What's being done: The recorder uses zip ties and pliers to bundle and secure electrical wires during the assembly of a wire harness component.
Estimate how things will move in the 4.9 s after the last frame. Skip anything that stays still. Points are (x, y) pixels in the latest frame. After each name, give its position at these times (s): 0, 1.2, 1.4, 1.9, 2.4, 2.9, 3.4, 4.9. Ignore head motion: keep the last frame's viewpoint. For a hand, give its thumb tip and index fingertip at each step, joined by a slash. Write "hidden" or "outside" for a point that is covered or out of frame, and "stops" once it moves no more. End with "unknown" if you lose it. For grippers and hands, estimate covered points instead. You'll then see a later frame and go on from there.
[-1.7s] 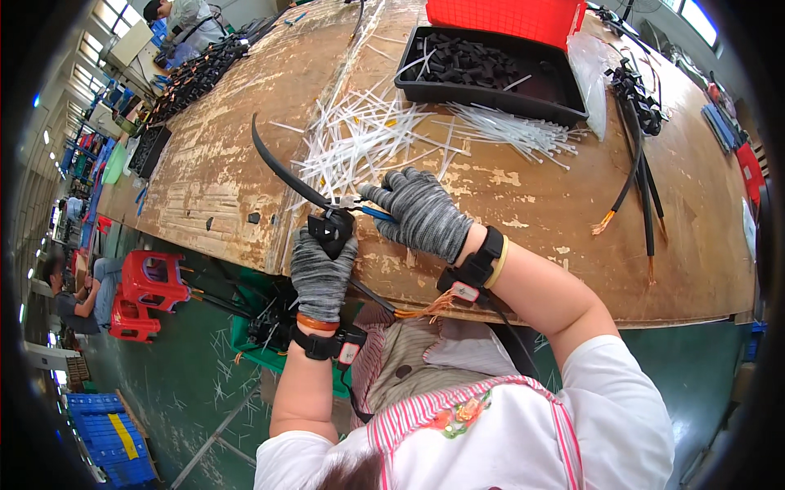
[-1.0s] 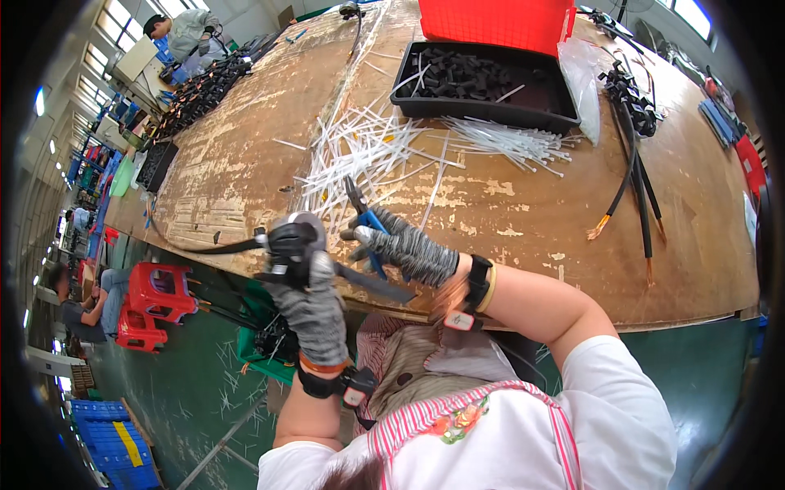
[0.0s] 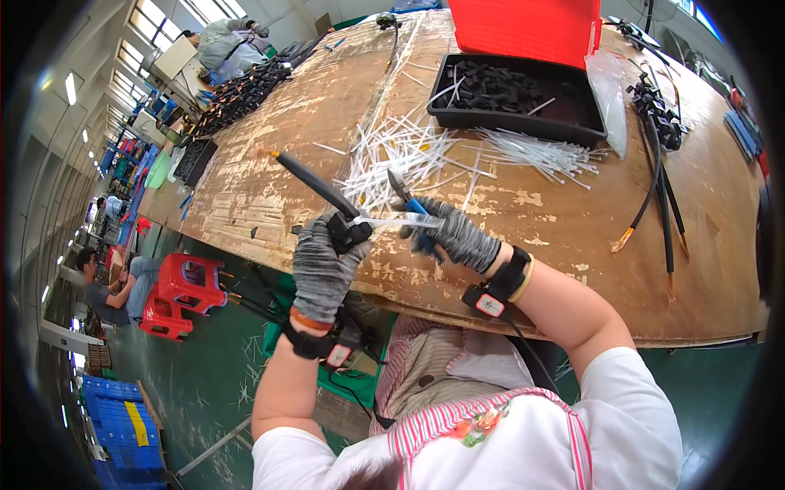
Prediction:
blue-handled cutting pliers: (411, 205) (371, 217) (369, 215) (395, 213) (420, 211) stops
black cable assembly with copper ends: (348, 232) (352, 228) (351, 226) (357, 222) (415, 200) (712, 150) (667, 142) hidden
left hand: (371, 243)/(354, 225) (376, 233)/(347, 223) (376, 232)/(349, 224) (381, 227)/(355, 213) (431, 224)/(408, 175) (425, 279)/(417, 254) (426, 281)/(420, 268) (367, 315)/(361, 306)
right hand: (407, 219)/(398, 213) (386, 224)/(373, 197) (380, 225)/(379, 214) (416, 211)/(410, 200) (372, 260)/(361, 228) (678, 151)/(677, 137) (660, 158)/(657, 155) (440, 339)/(419, 298)

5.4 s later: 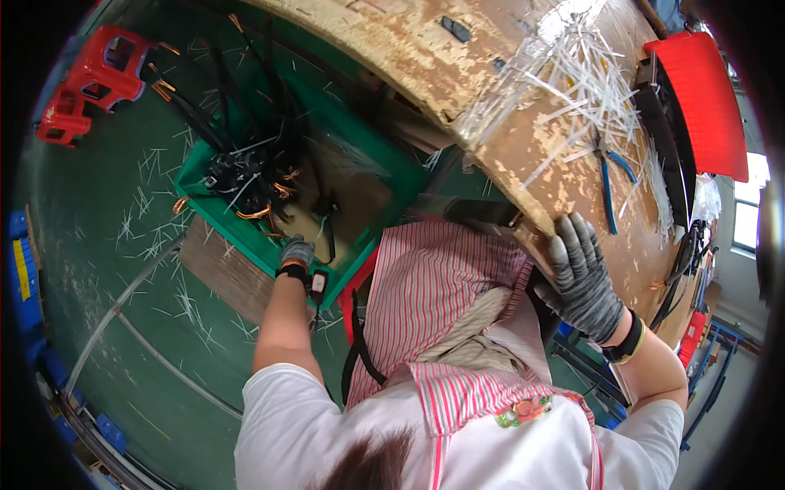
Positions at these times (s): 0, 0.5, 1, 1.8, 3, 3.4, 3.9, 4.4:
bunch of black cable assemblies: (233, 171) (233, 171) (233, 171) (243, 151) (243, 166) (237, 173) (253, 184) (260, 243)
left hand: (314, 239)/(305, 234) (290, 175)/(288, 173) (283, 166)/(270, 148) (246, 124)/(218, 129) (211, 145)/(196, 155) (203, 145)/(200, 153) (215, 160)/(231, 171) (131, 220)/(159, 252)
right hand: (548, 283)/(555, 235) (552, 282)/(563, 242) (553, 282)/(566, 245) (554, 284)/(567, 249) (556, 290)/(568, 257) (556, 288)/(567, 255) (546, 285)/(551, 249) (543, 278)/(546, 230)

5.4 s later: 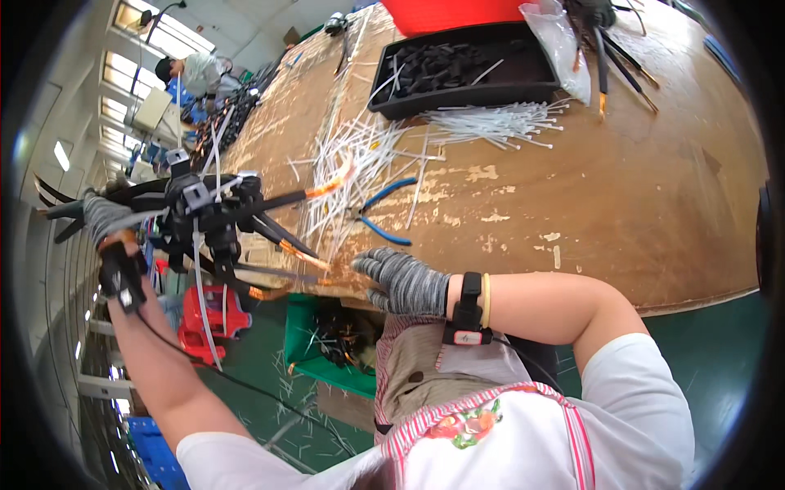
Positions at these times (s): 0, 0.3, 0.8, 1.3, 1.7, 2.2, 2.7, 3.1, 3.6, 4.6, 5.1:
blue-handled cutting pliers: (373, 212) (373, 212) (373, 212) (373, 212) (373, 212) (373, 212) (373, 212) (373, 212) (377, 212) (340, 222) (336, 218)
bunch of black cable assemblies: (202, 211) (253, 141) (271, 183) (269, 197) stops
black cable assembly with copper ends: hidden hidden (268, 217) (272, 233) (283, 231) (219, 246) (310, 232) (322, 226) (320, 228) stops
left hand: (106, 187)/(105, 199) (167, 157)/(174, 154) (209, 223)/(229, 224) (243, 250)/(250, 258) (269, 235)/(266, 226) (224, 261)/(231, 253) (299, 249)/(314, 242) (309, 248)/(319, 250) stops
right hand: (375, 297)/(363, 269) (377, 271)/(378, 222) (382, 269)/(374, 252) (376, 277)/(367, 266) (384, 270)/(375, 260) (379, 269)/(371, 259) (390, 248)/(385, 210) (411, 241)/(401, 185) (408, 228)/(404, 195) (359, 240)/(349, 200) (346, 234)/(340, 201)

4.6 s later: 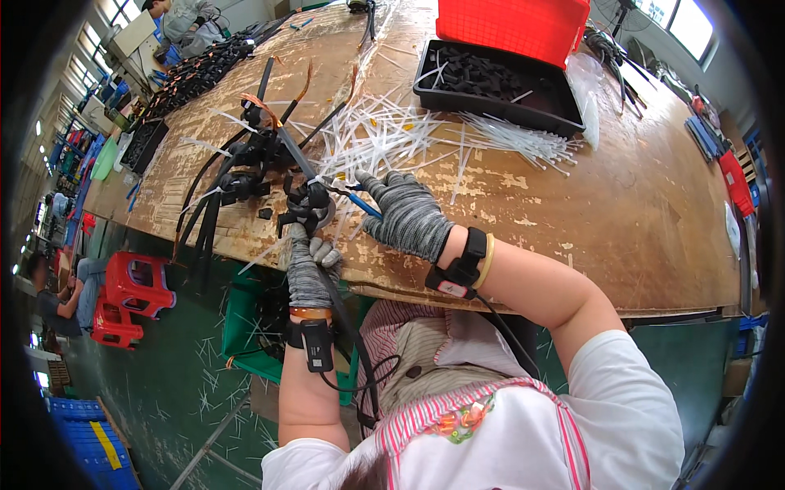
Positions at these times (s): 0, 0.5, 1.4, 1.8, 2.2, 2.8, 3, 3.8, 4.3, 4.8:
blue-handled cutting pliers: (356, 198) (350, 194) (402, 192) (433, 199) (397, 209) (388, 212) (385, 212) (458, 199) (533, 188) (533, 188)
black cable assembly with copper ends: (309, 206) (308, 204) (345, 211) (383, 242) (350, 242) (339, 234) (342, 234) (353, 263) (507, 231) (665, 163)
left hand: (289, 228)/(309, 225) (291, 229)/(305, 227) (308, 228)/(319, 220) (342, 231)/(329, 185) (382, 245)/(372, 228) (359, 237)/(346, 230) (361, 237)/(348, 231) (379, 269)/(336, 244) (471, 245)/(493, 213) (430, 253)/(426, 230)
right hand: (371, 223)/(365, 176) (357, 214)/(351, 176) (405, 185)/(379, 194) (416, 227)/(384, 237) (381, 234)/(364, 217) (403, 221)/(381, 187) (396, 219)/(371, 189) (410, 210)/(393, 173) (565, 244)/(559, 234) (661, 168)/(660, 166)

